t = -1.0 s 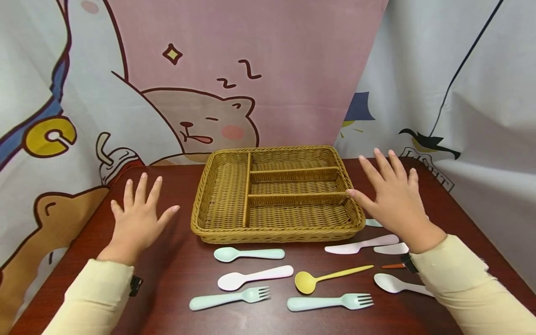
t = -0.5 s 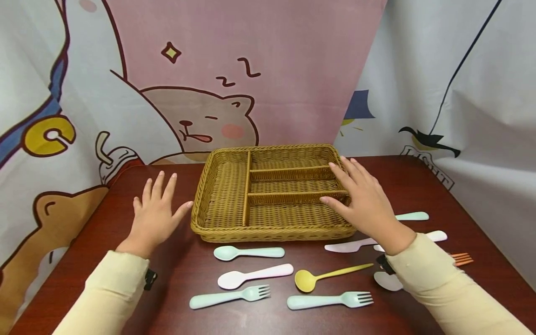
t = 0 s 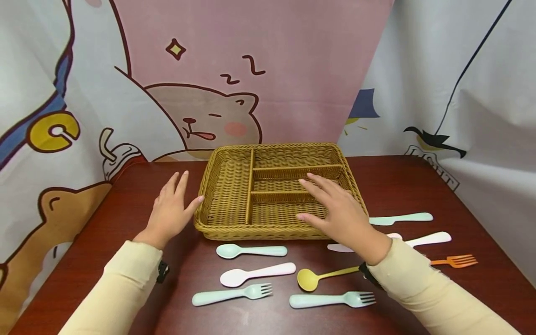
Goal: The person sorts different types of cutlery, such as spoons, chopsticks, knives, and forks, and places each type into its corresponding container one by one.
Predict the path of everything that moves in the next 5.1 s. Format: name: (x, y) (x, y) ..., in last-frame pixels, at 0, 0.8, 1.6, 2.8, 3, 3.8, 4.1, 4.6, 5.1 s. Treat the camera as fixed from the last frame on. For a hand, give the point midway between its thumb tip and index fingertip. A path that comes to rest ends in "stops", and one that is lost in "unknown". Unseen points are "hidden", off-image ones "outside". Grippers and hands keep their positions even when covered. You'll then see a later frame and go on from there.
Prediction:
mint green plastic fork: (233, 295) (233, 295) (233, 295) (226, 295) (227, 295) (238, 270) (253, 247) (277, 209) (288, 201)
left hand: (200, 184) (206, 181) (211, 184) stops
right hand: (305, 199) (257, 245) (239, 284) (244, 299) (246, 298) (255, 271) (267, 247) (289, 211) (299, 203)

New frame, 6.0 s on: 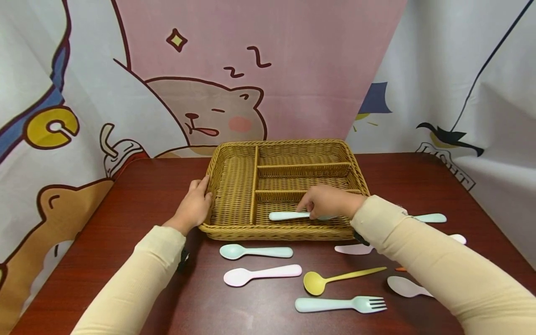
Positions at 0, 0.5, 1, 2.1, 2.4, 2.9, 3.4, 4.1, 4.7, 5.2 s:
mint green plastic fork: (340, 304) (340, 304) (340, 304) (340, 304) (340, 304) (340, 304) (340, 304) (338, 306) (337, 305) (335, 282)
right hand: (310, 215) (310, 217) (308, 212) (325, 232) (328, 250) (335, 276) (338, 296) (339, 306) (340, 307) (337, 283)

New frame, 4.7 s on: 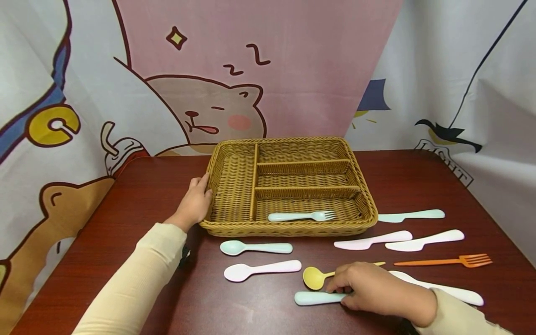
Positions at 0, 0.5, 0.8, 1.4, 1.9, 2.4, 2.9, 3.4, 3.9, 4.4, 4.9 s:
mint green plastic fork: (335, 298) (333, 275) (331, 245) (316, 211) (308, 203) (305, 206) (305, 213) stops
right hand: (339, 301) (336, 278) (332, 246) (321, 212) (313, 204) (311, 206) (311, 211) (312, 205) (333, 192) (367, 189) (388, 196)

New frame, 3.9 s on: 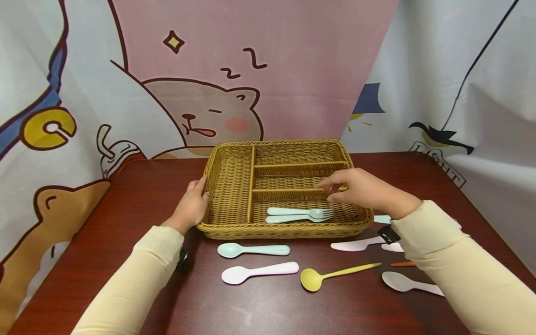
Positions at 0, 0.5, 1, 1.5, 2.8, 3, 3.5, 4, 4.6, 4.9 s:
right hand: (329, 194) (363, 190) (384, 197) (394, 210) (392, 238) (389, 237) (386, 239) (385, 243) (387, 244) (391, 242)

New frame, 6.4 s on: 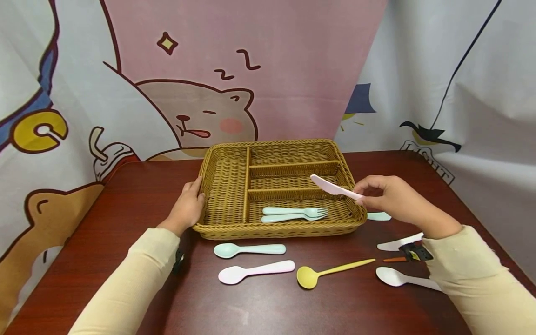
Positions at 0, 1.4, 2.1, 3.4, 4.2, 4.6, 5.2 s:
pale pink plastic knife: (344, 192) (255, 175) (229, 174) (214, 189) (213, 198) stops
right hand: (362, 200) (267, 187) (234, 186) (219, 194) (218, 203) (219, 205) (220, 190)

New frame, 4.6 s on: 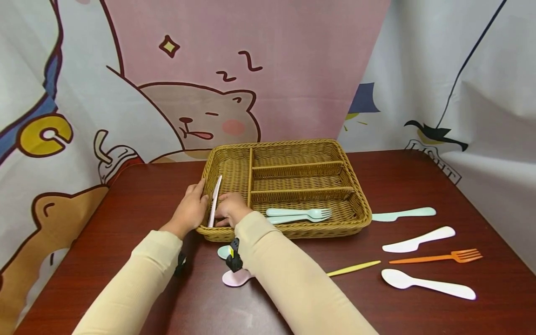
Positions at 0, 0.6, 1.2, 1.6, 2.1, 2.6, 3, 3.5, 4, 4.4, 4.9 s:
right hand: (222, 207) (223, 192) (221, 167) (231, 174) (250, 196) (278, 231) (301, 259) (327, 267) (338, 271) (344, 272) (349, 274)

